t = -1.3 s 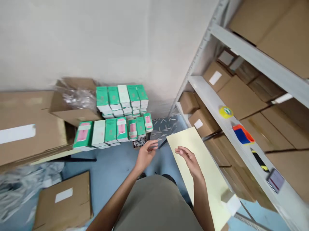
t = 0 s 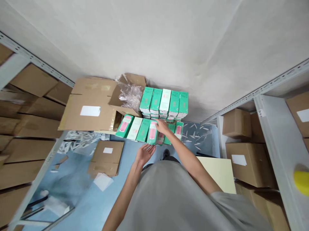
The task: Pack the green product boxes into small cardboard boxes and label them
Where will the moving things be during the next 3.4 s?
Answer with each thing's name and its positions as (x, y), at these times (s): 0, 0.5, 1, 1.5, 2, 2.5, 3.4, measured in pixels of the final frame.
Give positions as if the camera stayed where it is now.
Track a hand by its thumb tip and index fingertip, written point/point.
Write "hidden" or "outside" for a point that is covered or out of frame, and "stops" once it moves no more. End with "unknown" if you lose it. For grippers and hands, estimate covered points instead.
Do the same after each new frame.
green product box with pink picture: (153, 133) (167, 156) (188, 192) (237, 213) (248, 219) outside outside
left hand: (149, 144)/(151, 143) (160, 158)/(164, 160) (174, 177)/(179, 185) (202, 178)/(205, 184) (244, 216)/(249, 205) outside/(269, 227) outside/(246, 222)
right hand: (156, 124)/(153, 120) (173, 146)/(172, 139) (192, 181)/(192, 173) (235, 209)/(248, 210) (222, 206)/(238, 219) (226, 219)/(230, 225) outside/(239, 230)

